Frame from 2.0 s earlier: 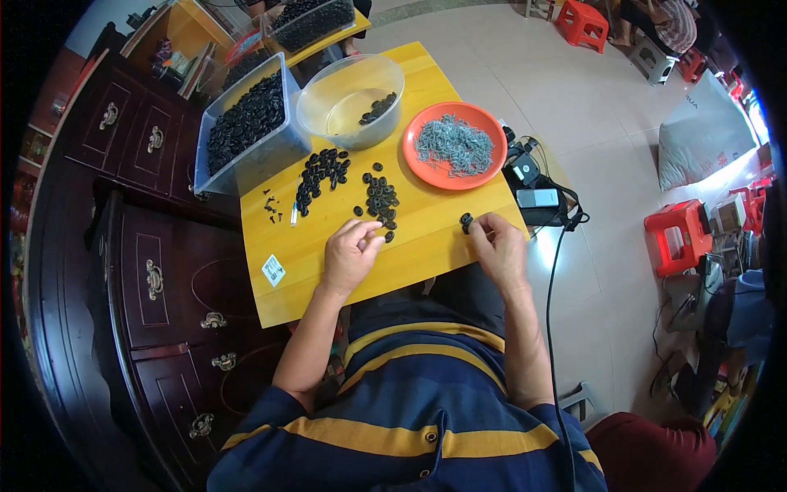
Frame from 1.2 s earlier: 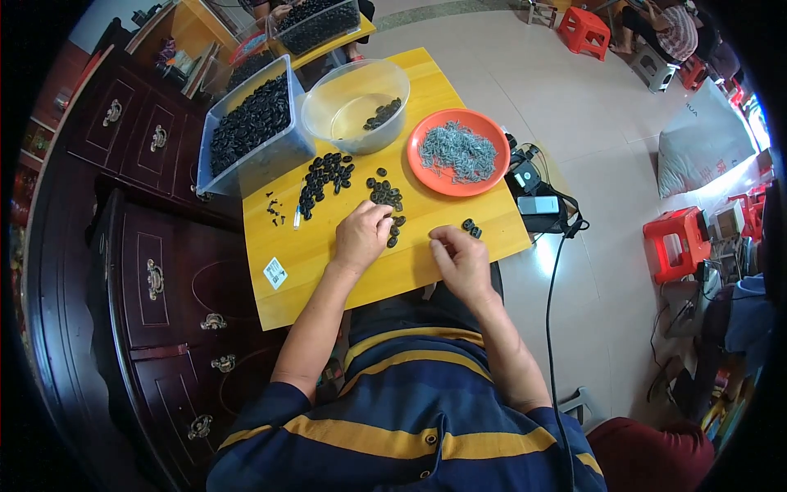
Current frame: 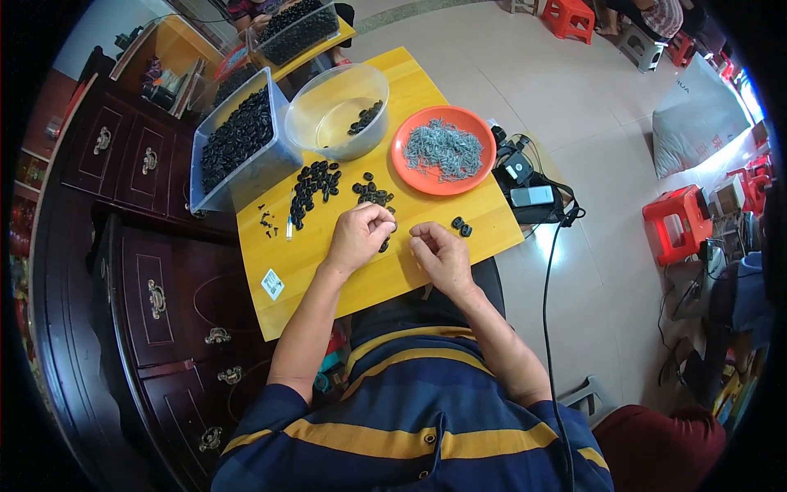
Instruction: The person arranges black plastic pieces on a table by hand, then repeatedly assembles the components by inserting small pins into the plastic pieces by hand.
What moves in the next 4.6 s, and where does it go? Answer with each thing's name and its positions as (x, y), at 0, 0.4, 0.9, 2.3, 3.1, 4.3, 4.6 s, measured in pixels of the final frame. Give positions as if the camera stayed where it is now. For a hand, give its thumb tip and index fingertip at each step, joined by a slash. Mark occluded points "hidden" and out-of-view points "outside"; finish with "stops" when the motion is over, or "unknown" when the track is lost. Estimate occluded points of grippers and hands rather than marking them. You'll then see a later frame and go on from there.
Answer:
black oval plastic base piece: hidden (416, 234) hidden hidden (408, 237) (400, 241) (399, 240)
left hand: (390, 225)/(390, 221) (413, 229)/(416, 228) (421, 173)/(419, 171) (423, 170)/(423, 167) (391, 234)/(396, 228) (389, 240)/(389, 223) (387, 241)/(387, 218)

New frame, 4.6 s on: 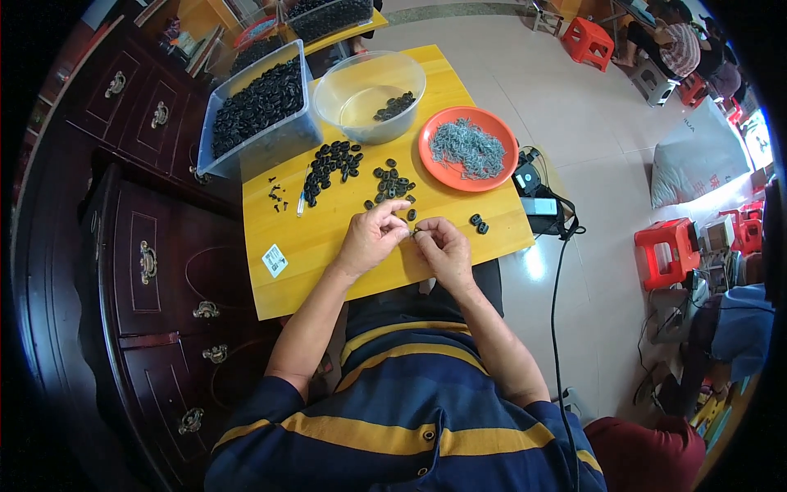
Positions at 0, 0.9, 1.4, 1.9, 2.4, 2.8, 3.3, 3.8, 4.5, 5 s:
black oval plastic base piece: (416, 230) (420, 228) (420, 230) (421, 230) (422, 229) (428, 227) (438, 217) (445, 219) (426, 230) (425, 229)
black oval plastic cover piece: hidden hidden (381, 202) (366, 235) (370, 231) (404, 241) (419, 244) (435, 247) (417, 222) (422, 227)
left hand: (405, 229)/(408, 206) (397, 215)/(399, 204) (380, 208)/(382, 199) (360, 231)/(363, 221) (369, 237)/(364, 232) (400, 239)/(405, 230) (446, 265)/(446, 257) (432, 253)/(432, 238) (413, 228)/(414, 211) (417, 230)/(423, 220)
right hand: (418, 234)/(418, 230) (423, 231)/(421, 228) (424, 231)/(421, 228) (424, 230)/(423, 226) (424, 230)/(422, 227) (432, 226)/(431, 221) (443, 216)/(441, 215) (450, 218)/(449, 214) (431, 229)/(429, 225) (430, 229)/(426, 226)

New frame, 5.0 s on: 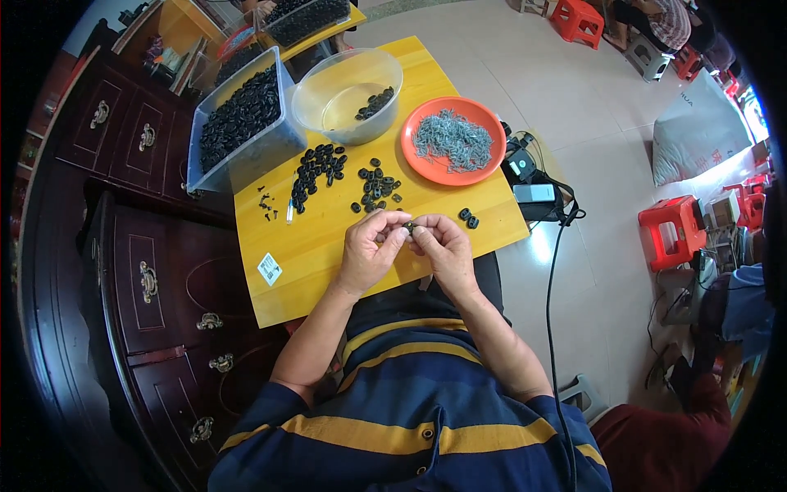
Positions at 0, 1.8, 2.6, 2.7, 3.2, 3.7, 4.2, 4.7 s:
black oval plastic base piece: (412, 229) (419, 231) (471, 214) stops
left hand: (403, 230)/(408, 220) (419, 238)/(421, 218) (394, 199)/(395, 195) (396, 200)/(395, 197) (411, 222)/(411, 223) (389, 235)/(391, 227) (386, 217)/(387, 211) (388, 211)/(384, 210)
right hand: (417, 228)/(413, 225) (431, 222)/(425, 230) (472, 215)/(475, 211) (470, 215)/(474, 210) (423, 229)/(426, 224) (422, 228)/(421, 231) stops

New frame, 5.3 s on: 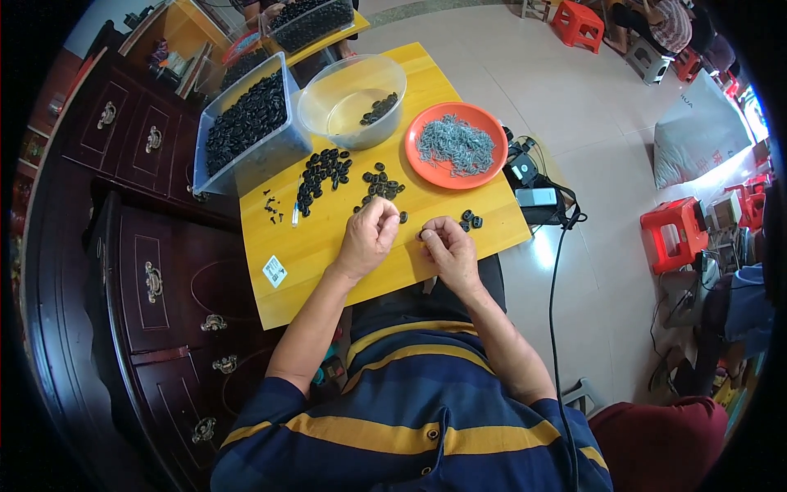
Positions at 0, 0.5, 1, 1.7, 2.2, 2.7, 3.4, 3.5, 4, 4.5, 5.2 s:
black oval plastic base piece: (423, 235) (421, 234) (419, 234) (419, 236) (422, 233) (425, 230) (436, 221) (443, 217) (447, 215) (423, 232) (417, 236)
black oval plastic cover piece: (403, 216) hidden hidden hidden hidden (403, 217) (425, 237) (428, 240) (446, 257) (405, 225) (413, 235)
left hand: (394, 220)/(393, 217) (405, 231)/(407, 215) (409, 234)/(410, 213) (411, 233)/(411, 215) (406, 233)/(410, 215) (404, 224)/(402, 211) (423, 233)/(423, 226) (438, 244)/(440, 238) (442, 258)/(444, 251) (406, 235)/(407, 217) (411, 243)/(418, 227)
right hand: (426, 232)/(425, 233) (425, 237)/(422, 232) (423, 239)/(421, 233) (423, 240)/(422, 233) (425, 235)/(425, 230) (428, 230)/(427, 226) (439, 222)/(440, 216) (445, 218)/(447, 212) (451, 217)/(452, 209) (427, 232)/(426, 227) (424, 236)/(421, 232)

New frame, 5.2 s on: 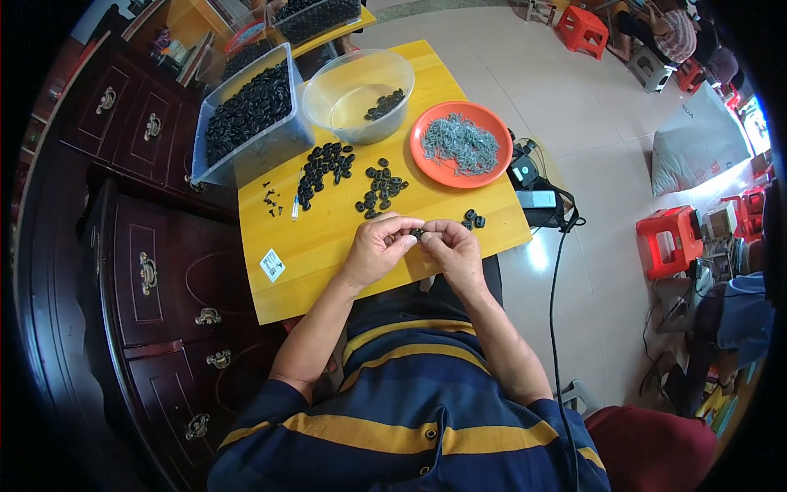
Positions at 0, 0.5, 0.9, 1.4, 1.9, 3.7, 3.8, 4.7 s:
black oval plastic base piece: (419, 234) (418, 233) (417, 233) (420, 230) (421, 233) (456, 219) stops
left hand: (413, 240)/(421, 225) (412, 239)/(421, 225) (411, 238)/(422, 226) (422, 241)/(424, 215) (420, 240)/(424, 223) (405, 190)/(402, 187) (405, 189)/(403, 187) (426, 170)/(425, 165)

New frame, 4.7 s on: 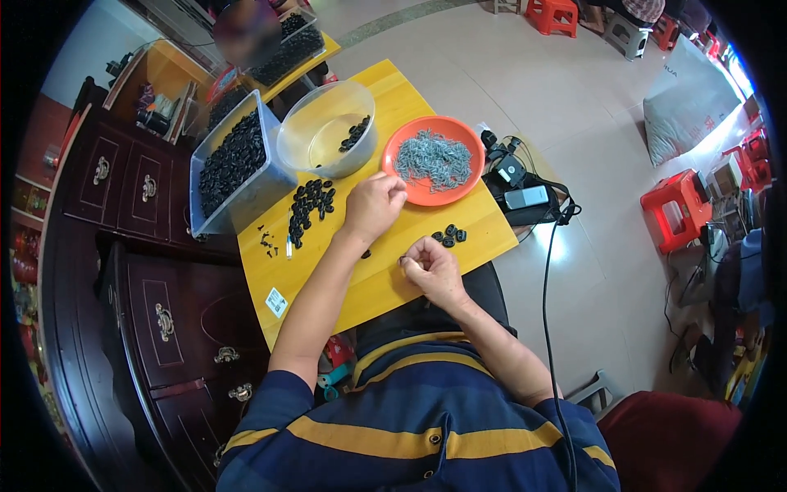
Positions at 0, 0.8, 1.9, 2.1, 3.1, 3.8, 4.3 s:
left hand: (403, 192)/(401, 187) (411, 181)/(407, 180) (421, 188)/(416, 186) (422, 182)/(416, 178) (393, 230)/(392, 220) (397, 249)/(399, 236) (398, 250)/(399, 239)
right hand: (405, 259)/(408, 259) (406, 260)/(405, 257) (407, 258)/(405, 256) (407, 258)/(405, 255) (414, 243)/(412, 239) (412, 247)/(410, 242) (410, 249)/(407, 245)

